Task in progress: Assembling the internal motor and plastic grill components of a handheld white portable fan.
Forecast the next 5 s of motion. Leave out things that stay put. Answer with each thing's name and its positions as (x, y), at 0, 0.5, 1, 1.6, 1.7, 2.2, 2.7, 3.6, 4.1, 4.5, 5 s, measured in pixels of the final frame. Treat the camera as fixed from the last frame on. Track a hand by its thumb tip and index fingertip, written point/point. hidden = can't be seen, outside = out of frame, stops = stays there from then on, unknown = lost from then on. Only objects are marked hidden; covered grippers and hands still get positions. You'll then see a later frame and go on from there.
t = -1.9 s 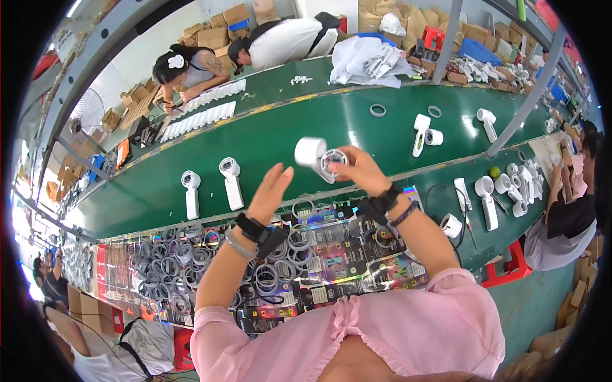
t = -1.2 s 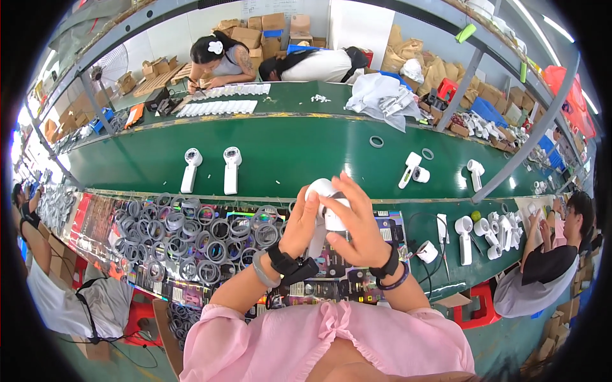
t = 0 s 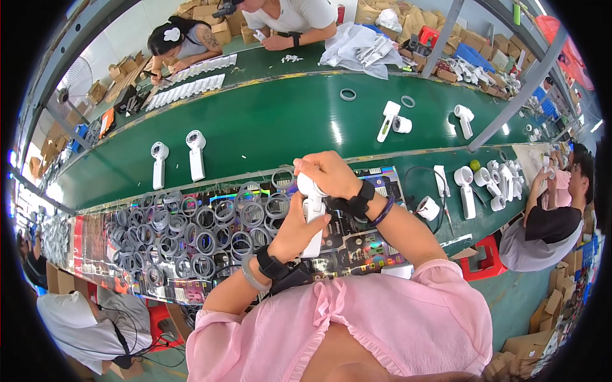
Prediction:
white handheld fan: (313, 212) (319, 218) (256, 148) (222, 139) (208, 150) stops
white handheld fan: (391, 121) (391, 121) (391, 121) (370, 118) (357, 114) (314, 159) (314, 216) (339, 229) (332, 230) (327, 228) (318, 228)
left hand: (329, 214)/(319, 195) (330, 221)/(329, 205) (254, 153)/(257, 154) (234, 141)/(229, 138) (258, 144)/(257, 135) (264, 156)/(300, 140) (295, 166)/(332, 170) (309, 195)/(338, 210) (308, 191)/(341, 214) (305, 188)/(344, 209) (308, 184)/(341, 210)
right hand: (300, 164)/(302, 176) (311, 172)/(311, 179) (352, 127)/(353, 115) (370, 122)/(374, 117) (357, 124)/(361, 115) (334, 177)/(328, 148) (330, 187)/(326, 153) (325, 180)/(305, 174) (323, 189)/(316, 191) (330, 193)/(321, 176) (325, 170)/(314, 185)

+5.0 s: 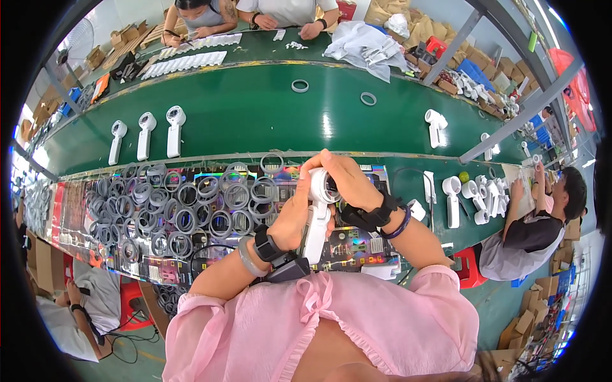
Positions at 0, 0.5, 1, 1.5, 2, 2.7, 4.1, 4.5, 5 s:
white handheld fan: (318, 214) (310, 212) (303, 214) (308, 220) (308, 220) (314, 206) (178, 124) stops
gray plastic ring: (368, 98) (368, 98) (368, 98) (368, 98) (368, 98) (368, 98) (333, 95) (270, 83) (260, 139)
gray plastic ring: (299, 85) (299, 85) (299, 85) (299, 85) (299, 85) (299, 85) (299, 85) (299, 85) (246, 133)
left hand: (301, 171)/(331, 202) (291, 168)/(326, 194) (282, 171)/(318, 196) (288, 175)/(324, 205) (290, 177)/(322, 202) (295, 177)/(330, 197) (183, 139)/(183, 143) (171, 176)/(180, 174) (211, 220)/(219, 214)
right hand: (321, 158)/(307, 173) (319, 168)/(306, 156) (314, 201)/(307, 158) (324, 191)/(309, 167) (299, 176)/(301, 178) (321, 155)/(310, 160) (325, 106)/(326, 99) (262, 97)/(259, 94) (275, 144)/(269, 142)

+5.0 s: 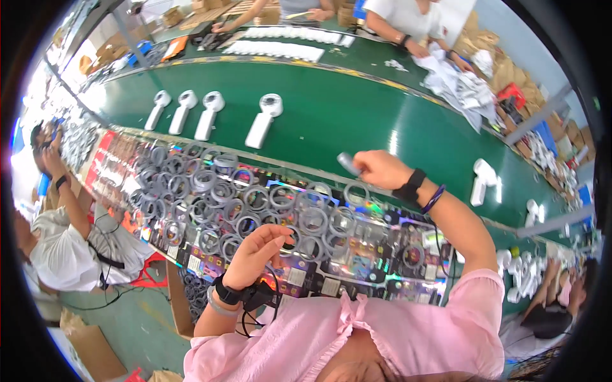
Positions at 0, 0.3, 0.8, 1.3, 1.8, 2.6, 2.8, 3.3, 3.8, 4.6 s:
gray plastic ring: (349, 164) (345, 222) (365, 231) (365, 231) hidden hidden hidden hidden hidden hidden
gray plastic ring: (347, 163) (354, 228) (364, 232) (364, 232) hidden hidden hidden hidden hidden hidden
white fan with exposed green battery: (457, 256) (457, 256) (457, 256) (457, 256) (426, 246) (501, 270) (565, 262) hidden hidden hidden
left hand: (281, 242)/(290, 236) (305, 257)/(313, 255) (315, 254)/(325, 254) (362, 272)/(369, 268) (416, 259)/(432, 239) (441, 286)/(449, 277) (444, 284)/(457, 267) (413, 285)/(421, 279) (400, 286)/(408, 281) (395, 284)/(401, 279)
right hand: (364, 175)/(358, 170) (357, 236)/(348, 222) (522, 250)/(524, 231) (527, 271)/(529, 253) (449, 270)/(466, 253) (525, 309)/(549, 273) unknown

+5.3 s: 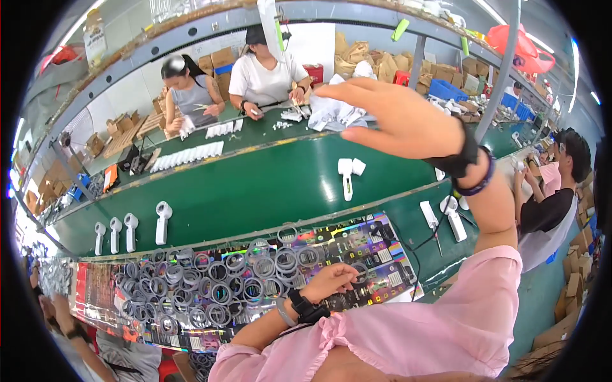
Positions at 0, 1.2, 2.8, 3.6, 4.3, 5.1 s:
left hand: (351, 275)/(356, 274) (331, 280)/(337, 279) (313, 309)/(318, 309) (291, 307)/(295, 307) (294, 314)/(300, 314) (363, 306)/(365, 306)
right hand: (350, 131)/(331, 100) outside (449, 280)/(455, 278) (380, 366)/(380, 364) (394, 359)/(395, 356) (389, 315)/(396, 314)

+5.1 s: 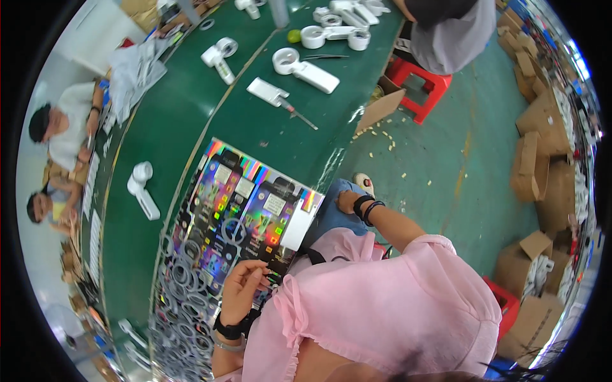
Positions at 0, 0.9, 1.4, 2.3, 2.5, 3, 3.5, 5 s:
small flat white plastic part: hidden (310, 187) (310, 187) (293, 206) (324, 210) hidden hidden hidden
left hand: (258, 269)/(263, 263) (362, 208)/(364, 212) (319, 209)/(318, 212) (290, 204)/(289, 209) (317, 216)/(318, 220) (261, 170)/(249, 170) (352, 102)/(348, 99) (366, 30)/(377, 32)
right hand: (332, 205)/(341, 195) (383, 220)/(395, 195) (393, 220)/(400, 198) (388, 222)/(394, 216) (391, 217)/(396, 212) (396, 220)/(397, 206) (391, 219)/(400, 198) (383, 217)/(393, 195)

